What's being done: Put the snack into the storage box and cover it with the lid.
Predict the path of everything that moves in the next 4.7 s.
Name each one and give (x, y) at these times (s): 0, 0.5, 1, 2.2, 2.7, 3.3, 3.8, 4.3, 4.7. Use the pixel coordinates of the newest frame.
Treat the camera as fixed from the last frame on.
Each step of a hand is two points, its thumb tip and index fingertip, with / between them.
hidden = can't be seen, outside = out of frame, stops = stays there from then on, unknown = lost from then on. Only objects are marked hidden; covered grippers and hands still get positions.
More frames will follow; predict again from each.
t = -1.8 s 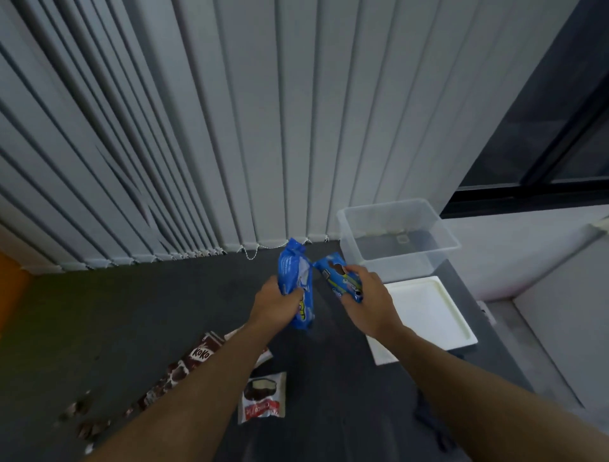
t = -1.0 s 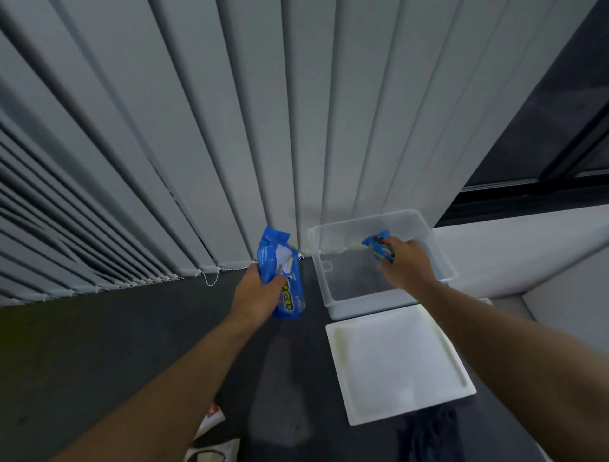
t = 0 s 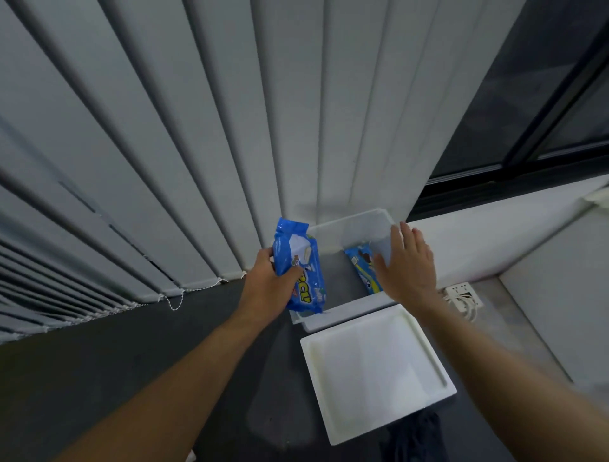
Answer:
large blue snack pack: (300, 267) (340, 263) (347, 280) (343, 272) stops
Choco Pie packet: outside outside outside outside outside outside outside (193, 361) (229, 303)
Choco Pie packet: (175, 459) (175, 459) (175, 459) (175, 459) (175, 459) (163, 442) (200, 402) (264, 284) (329, 270)
left hand: (297, 264)/(284, 251) (339, 259)/(332, 260) (352, 301)/(336, 252) (269, 291)/(259, 254) (148, 427)/(126, 388) outside outside (190, 372)/(176, 355) (229, 304)/(219, 298)
right hand: (377, 257)/(395, 231) (388, 252)/(401, 231) (384, 253)/(400, 232) (319, 274)/(331, 253) (198, 394)/(200, 362) (165, 457)/(169, 423) (206, 410)/(205, 392) (269, 292)/(275, 266) (333, 276)/(338, 251)

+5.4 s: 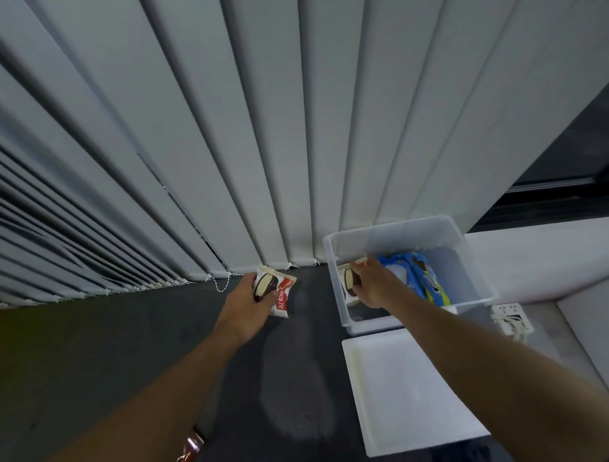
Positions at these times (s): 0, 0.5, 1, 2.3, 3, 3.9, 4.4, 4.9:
Choco Pie packet: (273, 291) (338, 252) (375, 303) (365, 306) stops
brown Koko Krunch bag: (190, 446) (190, 446) (190, 446) (190, 446) (190, 446) (181, 413) (251, 337) (360, 254)
left hand: (274, 291)/(268, 281) (339, 253)/(333, 235) (375, 302)/(373, 283) (351, 277)/(348, 244) (168, 403)/(150, 370) outside/(98, 454) (208, 363)/(202, 360) (323, 248)/(318, 249)
right hand: (353, 285)/(350, 262) (441, 269)/(466, 237) (440, 267)/(468, 236) (410, 263)/(434, 233) (216, 373)/(225, 341) (195, 429)/(192, 413) (269, 329)/(277, 326) (405, 248)/(411, 244)

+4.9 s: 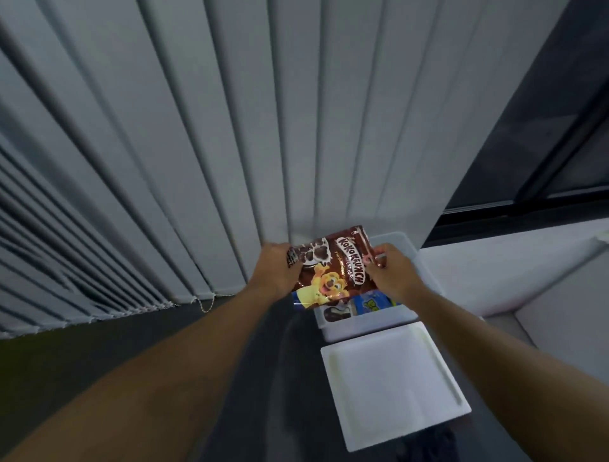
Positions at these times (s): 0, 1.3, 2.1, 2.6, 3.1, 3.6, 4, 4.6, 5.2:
brown Koko Krunch bag: (331, 267) (352, 297) (355, 299) (355, 299) (355, 299) (355, 299) hidden hidden hidden
white box lid: (393, 384) (393, 384) (393, 384) (383, 383) (391, 386) (417, 363) (377, 311) (368, 292) (362, 280)
left hand: (299, 260)/(294, 261) (334, 299)/(328, 298) (342, 351)/(339, 343) (351, 414)/(332, 367) (357, 419)/(332, 368) (370, 398)/(360, 347) (340, 329)/(315, 289) (334, 300)/(313, 274) (330, 284)/(310, 262)
right hand: (366, 256)/(370, 254) (366, 277)/(366, 277) (407, 336)/(416, 316) (417, 381)/(434, 354) (438, 384)/(449, 365) (482, 352)/(481, 347) (446, 300)/(434, 299) (427, 272)/(426, 273) (414, 252)/(418, 252)

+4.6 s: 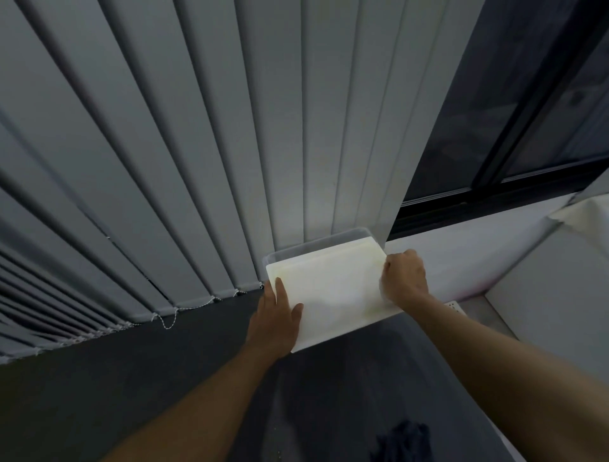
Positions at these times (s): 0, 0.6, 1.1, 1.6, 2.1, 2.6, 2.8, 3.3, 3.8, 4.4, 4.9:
white box lid: (333, 291) (327, 280) (328, 279) stops
left hand: (298, 303)/(275, 278) (294, 287)/(273, 266) (296, 285)/(273, 265) (304, 283)/(280, 259) (319, 281)/(296, 253) (329, 303)/(295, 248) (327, 306)/(294, 249) (326, 303)/(295, 248) (325, 294)/(279, 252) (325, 294)/(283, 250) (325, 291)/(287, 246)
right hand: (391, 266)/(391, 267) (377, 247)/(382, 246) (380, 244)/(381, 250) (339, 258)/(355, 236) (331, 259)/(342, 239) (327, 261)/(347, 237) (326, 260)/(347, 236) (326, 260)/(346, 238) (333, 263)/(340, 251) (330, 264)/(349, 240) (326, 260)/(337, 236)

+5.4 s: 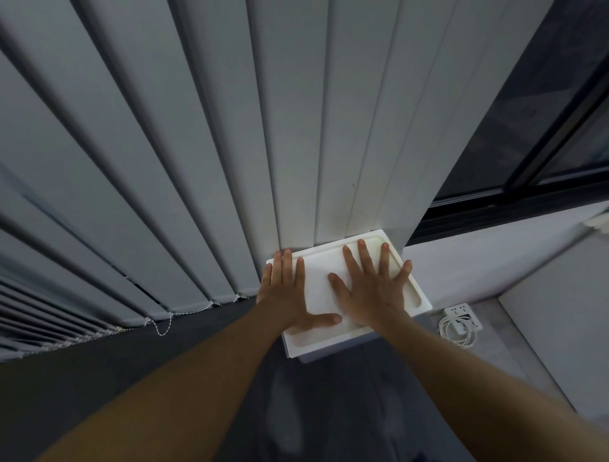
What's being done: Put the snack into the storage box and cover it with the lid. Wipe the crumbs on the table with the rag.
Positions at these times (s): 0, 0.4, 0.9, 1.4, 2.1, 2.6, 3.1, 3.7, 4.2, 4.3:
left hand: (339, 312)/(298, 250) (337, 318)/(299, 250) (337, 321)/(312, 256) (337, 319)/(312, 254) (336, 318)/(312, 255) (337, 318)/(312, 255) (319, 298)/(310, 257) (367, 430)/(368, 378) outside/(337, 436) outside/(338, 432)
right hand: (334, 275)/(350, 249) (335, 275)/(350, 250) (343, 274)/(355, 247) (336, 274)/(355, 248) (334, 277)/(354, 248) (334, 277)/(354, 247) (344, 285)/(362, 258) (398, 396)/(406, 375) outside outside

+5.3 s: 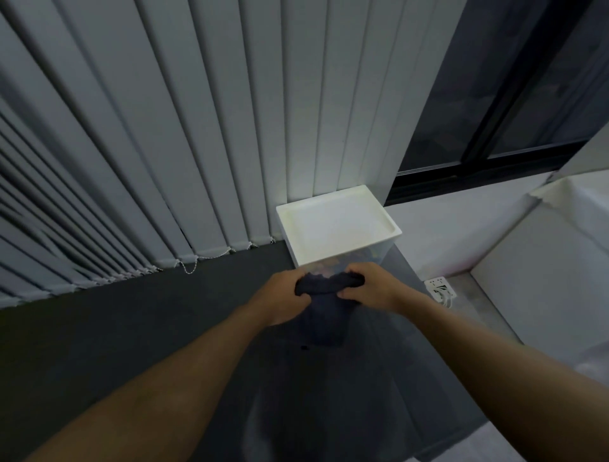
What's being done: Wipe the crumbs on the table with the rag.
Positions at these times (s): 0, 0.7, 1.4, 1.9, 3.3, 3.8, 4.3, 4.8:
dark blue rag: (325, 305) (328, 303) (323, 354) (317, 359) (273, 381) (273, 381) (273, 381) hidden
left hand: (303, 296)/(309, 292) (305, 308)/(304, 302) (295, 350)/(297, 332) (260, 344)/(251, 317) (98, 404)/(86, 373) (118, 406)/(103, 377) outside outside
right hand: (342, 294)/(350, 290) (342, 307)/(353, 301) (345, 334)/(342, 327) (296, 333)/(300, 306) (162, 357)/(173, 325) (181, 353)/(190, 324) outside/(76, 416) outside

